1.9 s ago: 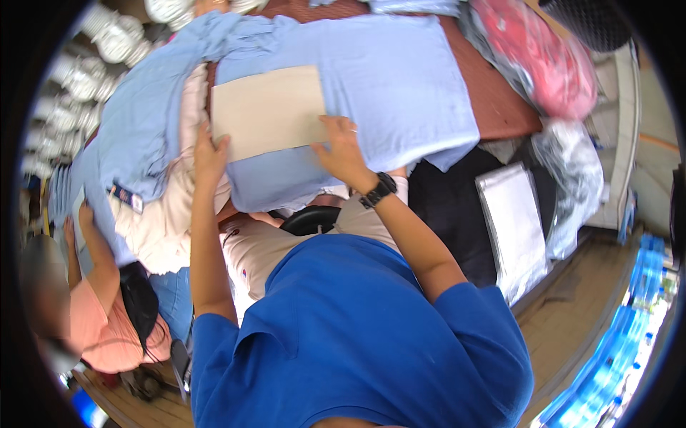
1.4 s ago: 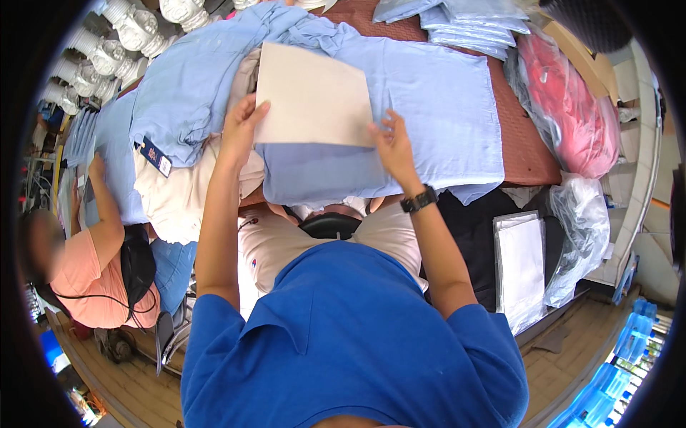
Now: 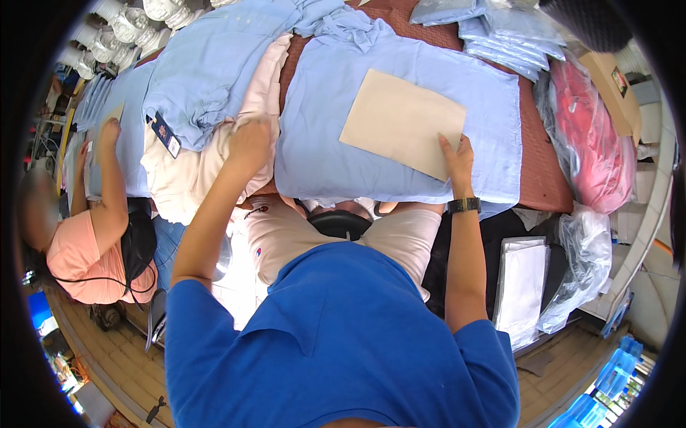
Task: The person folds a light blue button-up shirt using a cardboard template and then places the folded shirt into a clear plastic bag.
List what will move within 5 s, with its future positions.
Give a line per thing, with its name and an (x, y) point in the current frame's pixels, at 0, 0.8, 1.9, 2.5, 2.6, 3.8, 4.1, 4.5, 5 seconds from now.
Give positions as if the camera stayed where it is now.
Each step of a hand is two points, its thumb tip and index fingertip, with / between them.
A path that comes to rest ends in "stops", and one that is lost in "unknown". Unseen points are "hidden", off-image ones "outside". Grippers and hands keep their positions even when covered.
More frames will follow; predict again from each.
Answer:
beige cardboard template: (403, 122) (403, 123) (353, 113) (365, 116) (364, 117) (336, 112) stops
left hand: (267, 137)/(264, 134) (293, 76)/(295, 67) (279, 136)/(276, 130) (282, 124)/(276, 122) (285, 125)/(277, 124) (279, 106)/(280, 88) (282, 89)/(281, 77) (280, 87)/(280, 84) (296, 97)/(286, 86)
right hand: (442, 135)/(453, 134) (443, 136)/(454, 134) (402, 116)/(415, 109) (414, 119)/(426, 112) (413, 121)/(424, 113) (387, 116)/(403, 104) stops

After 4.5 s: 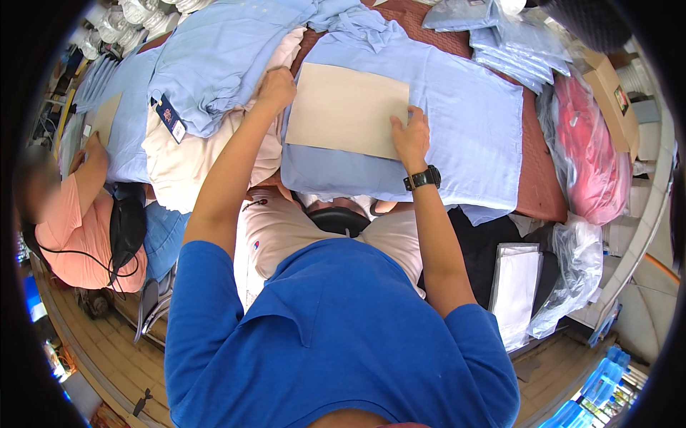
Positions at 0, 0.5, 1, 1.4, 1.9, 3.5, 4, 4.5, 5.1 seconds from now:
light blue button-up shirt: (416, 116) (416, 116) (416, 116) (416, 116) (416, 116) (416, 116) (416, 116) (416, 116) (418, 132)
beige cardboard template: (348, 110) (347, 111) (347, 110) (349, 109) (349, 111) (350, 112) (349, 113) (352, 114) (319, 78)
left hand: (289, 80)/(289, 77) (304, 91)/(294, 79) (308, 100)/(293, 79) (330, 105)/(330, 78) (343, 123)/(345, 98) unknown
right hand: (395, 119)/(412, 108) (392, 118)/(410, 108) (391, 119)/(408, 110) (392, 119)/(409, 110) (391, 121)/(408, 111) (397, 127)/(406, 111) (396, 129)/(407, 113) (401, 128)/(414, 112) (362, 198)/(367, 187)

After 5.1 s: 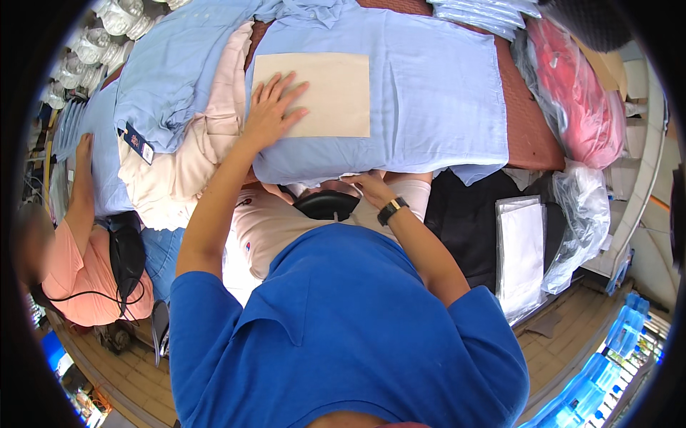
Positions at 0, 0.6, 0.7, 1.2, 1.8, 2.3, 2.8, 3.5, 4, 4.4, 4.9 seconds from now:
light blue button-up shirt: (381, 98) (376, 103) (372, 104) (381, 76) (393, 85) (395, 82) (388, 81) (374, 82) (369, 77) (365, 79) (367, 70)
left hand: (304, 113)/(304, 86) (301, 112)/(295, 93) (299, 111)/(294, 96) (272, 77)/(274, 78) (281, 93)/(276, 81) (277, 95)/(272, 84) (274, 95)/(269, 86) (273, 94)/(268, 88) (255, 119)/(247, 114) (240, 136)/(235, 131) (298, 97)/(296, 90)
right hand: (344, 177)/(348, 165) (337, 192)/(336, 188) (339, 189)/(337, 189) (349, 54)/(342, 57) (452, 171)/(467, 172) (522, 155)/(514, 148) (498, 134)/(503, 135) (414, 88)/(417, 77) (327, 116)/(323, 98) (327, 116)/(322, 97) (327, 86)/(328, 77)

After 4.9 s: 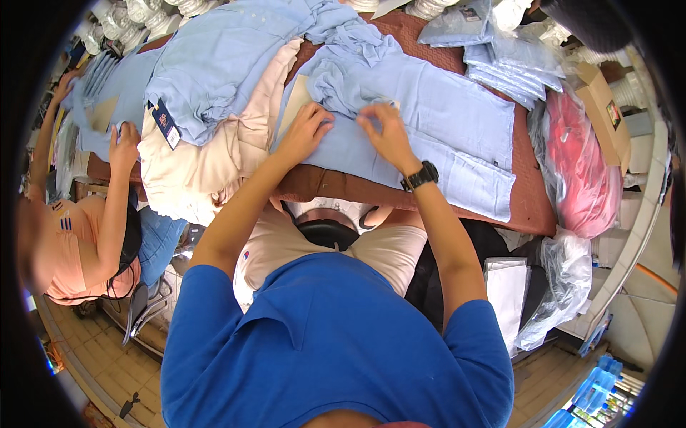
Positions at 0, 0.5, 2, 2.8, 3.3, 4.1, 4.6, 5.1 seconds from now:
light blue button-up shirt: (402, 118) (390, 123) (408, 126) (398, 125) (398, 125) (390, 117) (397, 139) (404, 142)
left hand: (331, 125)/(331, 118) (332, 123)/(335, 117) (325, 115)/(321, 114) (371, 113)/(358, 89) (361, 116)/(353, 92) (324, 105)/(329, 81) (317, 98)/(325, 91) (314, 97)/(321, 92)
right hand: (361, 122)/(364, 114) (335, 56)/(341, 46) (377, 144)/(378, 126) (367, 90)/(366, 78) (372, 80)/(371, 65) (383, 44)/(385, 32) (481, 117)/(473, 104) (522, 124)/(523, 127)

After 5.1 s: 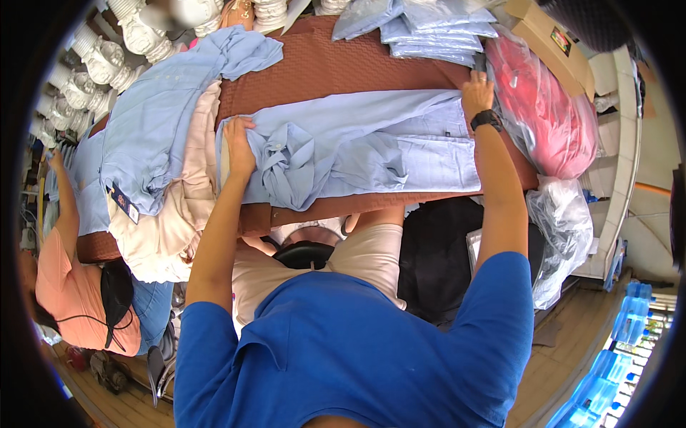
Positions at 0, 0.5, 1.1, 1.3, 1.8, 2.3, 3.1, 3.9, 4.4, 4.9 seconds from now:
stack of clear plastic bags: (475, 246) (475, 246) (475, 246) (475, 246) (475, 246) (475, 246) (494, 272) (495, 282) (499, 286) (504, 269)
left hand: (247, 132)/(252, 124) (250, 127)/(251, 124) (240, 142)/(233, 131) (261, 147)/(254, 138) (276, 170)/(270, 157) (225, 179)/(224, 166) (283, 178)/(283, 164) (481, 239)/(479, 225) (479, 262)/(480, 255) (477, 262)/(478, 249)
right hand: (468, 85)/(470, 88) (485, 172)/(482, 158) (471, 169)/(475, 157) (460, 167)/(458, 157) (460, 167)/(459, 160) (463, 174)/(462, 166) (479, 258)/(495, 258) (497, 304)/(513, 311) (518, 315)/(531, 325) (500, 296)/(505, 294)

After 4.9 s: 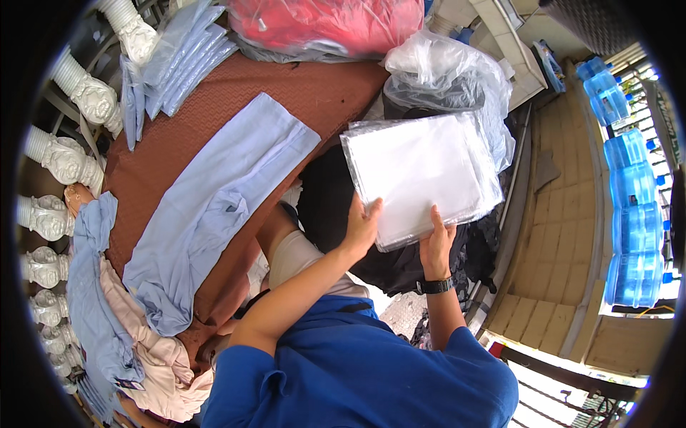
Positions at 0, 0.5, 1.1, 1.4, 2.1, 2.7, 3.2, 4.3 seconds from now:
light blue button-up shirt: (212, 201) (212, 201) (212, 201) (212, 201) (212, 201) (212, 201) (212, 201) (206, 218)
stack of clear plastic bags: (419, 178) (421, 187) (455, 36) (433, 54) (450, 60) (441, 53) (432, 57) (432, 57)
left hand: (381, 199)/(374, 184) (377, 202)/(369, 191) (322, 237)/(325, 234) (281, 278)/(288, 276) (281, 275)/(289, 271) (278, 281)/(285, 276) (269, 278)/(274, 271) (176, 337)/(167, 324)
right hand: (435, 207)/(443, 198) (431, 217)/(441, 206) (483, 59)/(480, 56) (453, 71)/(463, 74) (471, 76)/(475, 81) (466, 62)/(473, 79) (461, 53)/(483, 57) (196, 309)/(154, 300)

